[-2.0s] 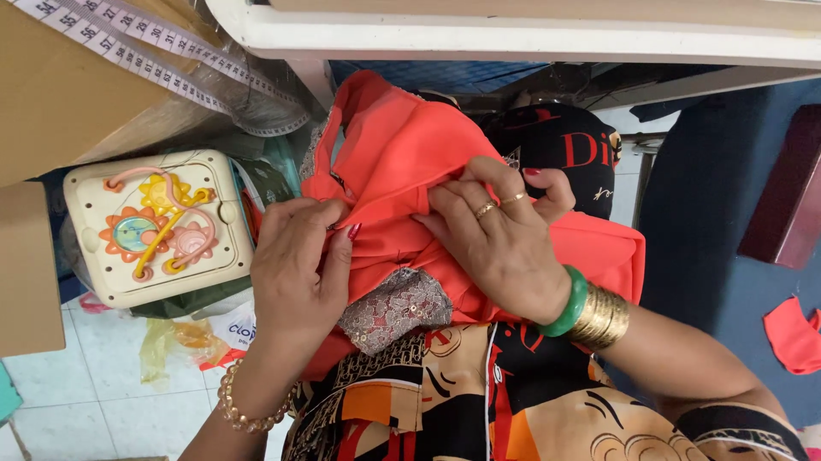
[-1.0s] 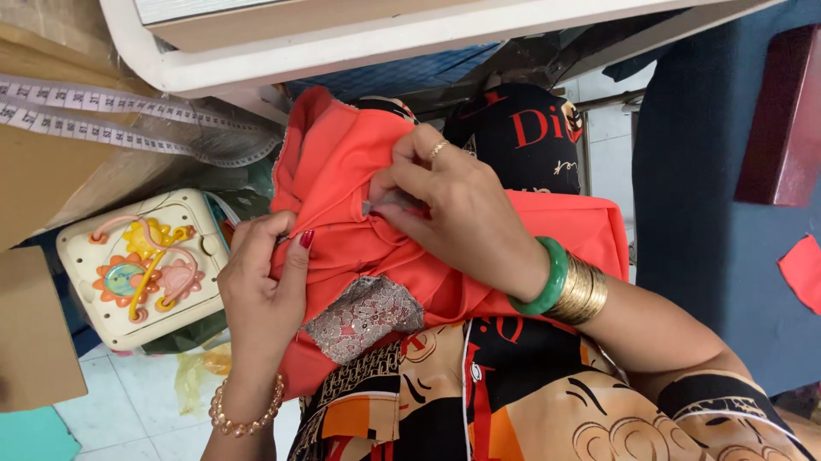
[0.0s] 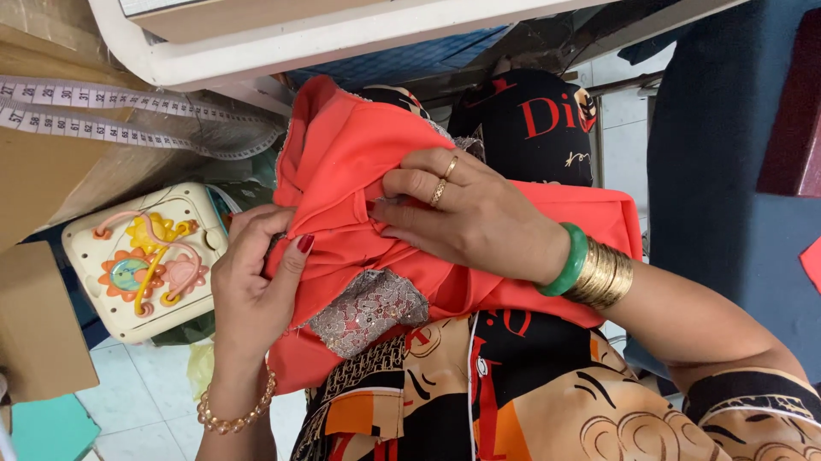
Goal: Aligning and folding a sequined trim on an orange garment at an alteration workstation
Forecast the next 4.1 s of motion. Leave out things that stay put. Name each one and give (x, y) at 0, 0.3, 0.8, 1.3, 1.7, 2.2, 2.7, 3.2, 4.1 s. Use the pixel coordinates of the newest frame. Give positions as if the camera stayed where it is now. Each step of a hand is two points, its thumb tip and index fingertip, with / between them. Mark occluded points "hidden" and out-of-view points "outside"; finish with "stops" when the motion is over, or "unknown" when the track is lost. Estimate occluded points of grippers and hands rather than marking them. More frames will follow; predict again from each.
right hand: (384, 229)/(373, 209) (380, 223)/(379, 213) (377, 203)/(391, 207) (378, 223)/(374, 206) (376, 229)/(370, 207) (380, 225)/(387, 217) (371, 224)/(368, 201) (368, 202)/(369, 197) (357, 213)/(355, 205)

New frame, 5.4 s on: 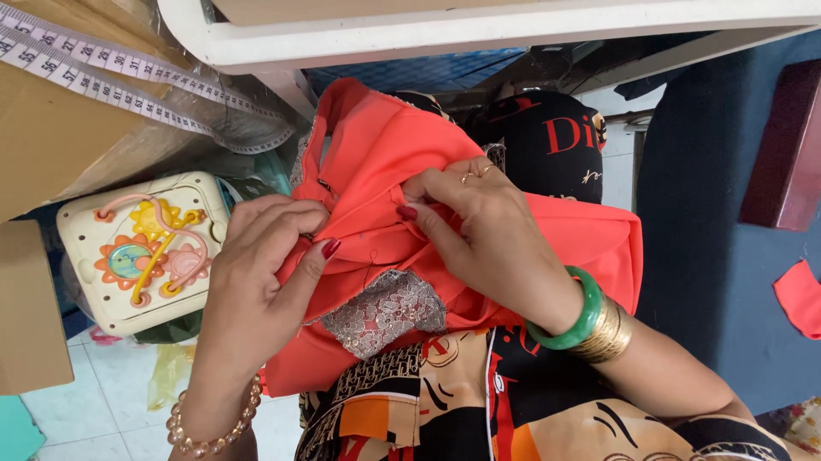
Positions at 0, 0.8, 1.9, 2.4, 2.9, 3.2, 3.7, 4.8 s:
orange garment with sequined trim: (407, 248) (404, 247) (408, 247) (405, 252) (401, 248) (400, 252) (401, 248) (458, 259)
left hand: (321, 243)/(327, 224) (328, 237)/(331, 217) (325, 238)/(331, 222) (324, 236)/(328, 221) (329, 232)/(333, 218) (329, 234)/(334, 216) (329, 234)/(334, 216) (380, 247)/(390, 233)
right hand: (410, 208)/(408, 206) (405, 208)/(401, 207) (413, 209)/(421, 208) (424, 209)/(407, 211) (422, 216)/(409, 216) (405, 230)/(414, 218) (403, 209)/(410, 201) (473, 252)/(468, 223)

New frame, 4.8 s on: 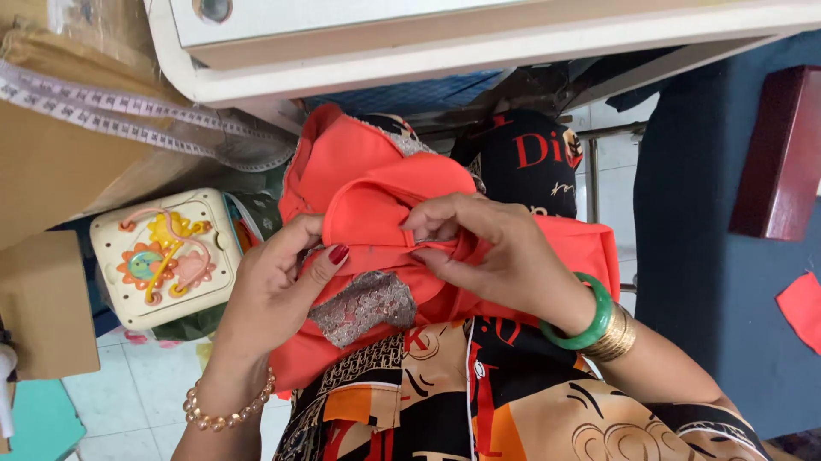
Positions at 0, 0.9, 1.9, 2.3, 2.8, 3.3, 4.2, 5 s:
orange garment with sequined trim: (408, 262) (382, 251) (396, 267) (397, 267) (394, 250) (393, 251) (403, 278) (416, 310)
left hand: (341, 251)/(351, 239) (329, 238)/(340, 224) (370, 260)/(361, 238) (324, 243)/(331, 229) (316, 204)/(330, 169) (349, 270)/(360, 248) (310, 269)/(331, 257) (393, 187)/(370, 154)
right hand: (419, 255)/(409, 230) (387, 234)/(367, 168) (392, 242)/(381, 176) (381, 239)/(351, 198) (381, 191)/(358, 161) (383, 191)/(362, 152) (434, 227)/(435, 212) (416, 248)/(404, 244)

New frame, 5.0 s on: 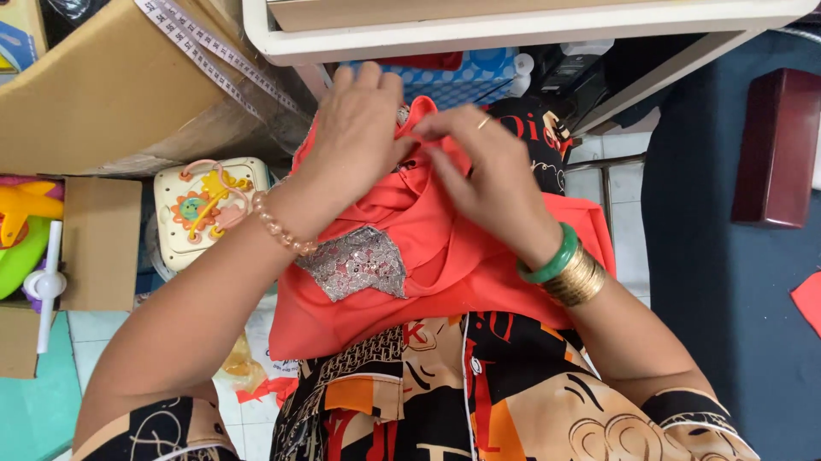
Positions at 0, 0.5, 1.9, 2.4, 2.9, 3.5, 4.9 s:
orange garment with sequined trim: (423, 237) (423, 241) (419, 172) (416, 205) (409, 191) (395, 184) (395, 194)
left hand: (411, 141)/(394, 108) (385, 97)/(385, 101) (353, 109)/(343, 91) (345, 177)/(349, 178) (344, 156)/(342, 153) (349, 136)/(356, 117) (366, 150)/(379, 143)
right hand: (425, 149)/(415, 138) (425, 205)/(426, 197) (418, 93)/(395, 70) (420, 154)/(428, 147) (428, 132)/(424, 141) (399, 140)/(410, 134) (394, 108)/(389, 107)

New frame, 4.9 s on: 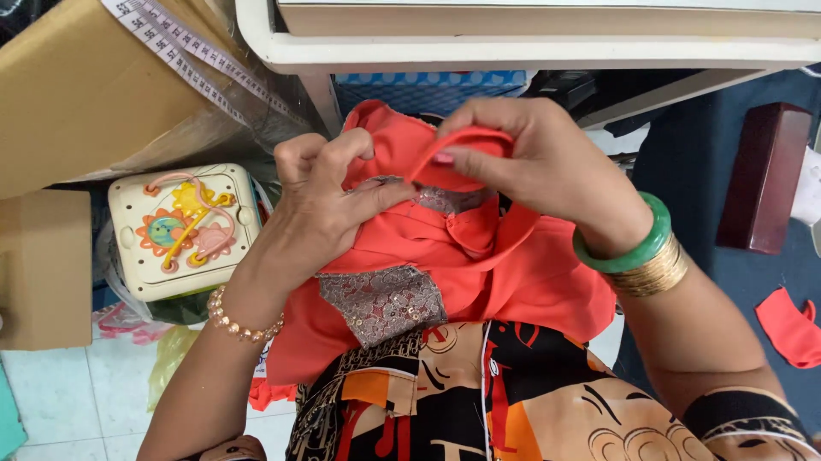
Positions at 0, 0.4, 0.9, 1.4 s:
left hand: (394, 188)/(412, 185) (384, 177)/(408, 188) (388, 185)/(384, 173) (389, 183)/(379, 175)
right hand: (442, 157)/(433, 153) (422, 180)/(421, 152) (421, 177)/(435, 147) (417, 177)/(404, 123)

